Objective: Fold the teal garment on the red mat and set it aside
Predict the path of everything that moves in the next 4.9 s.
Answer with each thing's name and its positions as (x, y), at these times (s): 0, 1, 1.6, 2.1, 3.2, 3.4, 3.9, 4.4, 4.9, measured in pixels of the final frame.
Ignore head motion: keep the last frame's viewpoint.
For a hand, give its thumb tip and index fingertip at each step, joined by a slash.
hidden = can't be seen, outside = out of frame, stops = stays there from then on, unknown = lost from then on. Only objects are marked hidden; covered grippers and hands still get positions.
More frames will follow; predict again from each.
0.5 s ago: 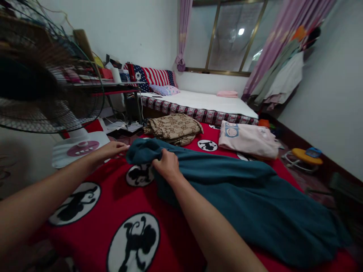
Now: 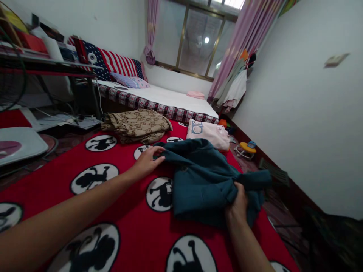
teal garment: (209, 184) (211, 182) (208, 189) (173, 182) (171, 183) (171, 183) (173, 184) (175, 180) (176, 183)
left hand: (165, 157)/(164, 151) (203, 133)/(213, 134) (189, 168)/(181, 153) (145, 160)/(145, 150) (152, 163)/(160, 170) (153, 162)/(162, 168) (158, 150)/(162, 147) (172, 147)/(174, 143) (173, 152)/(175, 147)
right hand: (234, 179)/(234, 178) (221, 180)/(226, 174) (237, 212)/(244, 197) (199, 208)/(198, 196) (202, 159)/(198, 149) (192, 149)/(191, 145) (218, 165)/(216, 160) (209, 160)/(207, 146) (197, 149)/(200, 144)

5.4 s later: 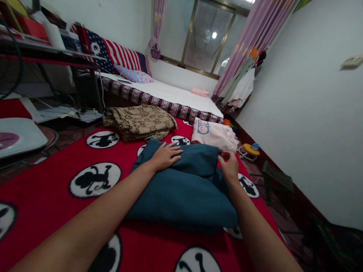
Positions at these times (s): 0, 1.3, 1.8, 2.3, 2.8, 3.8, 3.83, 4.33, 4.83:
left hand: (181, 157)/(184, 152) (179, 162)/(176, 162) (182, 166)/(183, 160) (182, 166)/(183, 160) (189, 163)/(192, 154) (156, 141)/(156, 136) (155, 142)/(155, 136) (157, 145)/(156, 146) (169, 151)/(168, 151)
right hand: (216, 155)/(219, 153) (213, 161)/(218, 155) (205, 166)/(205, 159) (201, 166)/(205, 152) (212, 161)/(211, 156) (208, 172)/(207, 157) (210, 168)/(211, 154) (212, 163)/(214, 164) (213, 177)/(212, 171)

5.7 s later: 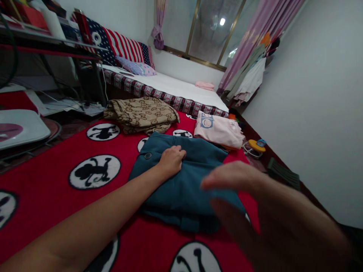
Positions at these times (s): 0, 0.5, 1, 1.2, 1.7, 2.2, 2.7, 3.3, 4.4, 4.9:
teal garment: (183, 181) (184, 182) (184, 182) (184, 182) (184, 182) (181, 183) (175, 184) (229, 117) (219, 129) (219, 129)
left hand: (178, 159)/(183, 160) (180, 159)/(184, 161) (180, 160)/(185, 162) (179, 160)/(184, 161) (185, 158)/(181, 145) (168, 151)/(170, 141) (156, 156)/(150, 140) (208, 99)/(204, 85) (196, 166)/(195, 155) (202, 169)/(199, 156)

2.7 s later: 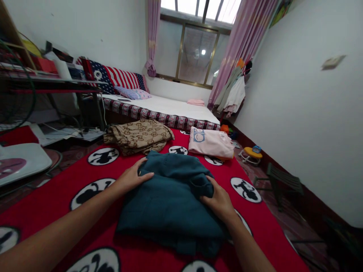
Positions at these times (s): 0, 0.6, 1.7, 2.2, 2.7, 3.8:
teal garment: (173, 200) (212, 133) (210, 142) stops
left hand: (153, 174)/(147, 159) (194, 119)/(189, 108) (193, 180)/(191, 168) (198, 182)/(195, 170) unknown
right hand: (202, 196)/(205, 175) (235, 129)/(235, 118) (201, 172)/(204, 165) (226, 161)/(234, 155) (239, 129)/(239, 128) (193, 163)/(195, 161)

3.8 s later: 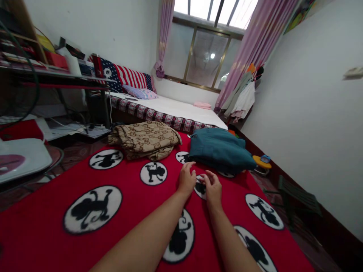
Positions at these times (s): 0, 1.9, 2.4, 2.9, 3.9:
tan patterned jacket: (145, 139) (183, 191) (181, 192) (181, 196) (172, 160)
left hand: (194, 172)/(197, 164) (179, 173)/(167, 152) (175, 174)/(167, 157) (165, 167)/(163, 162) (154, 177)/(149, 157)

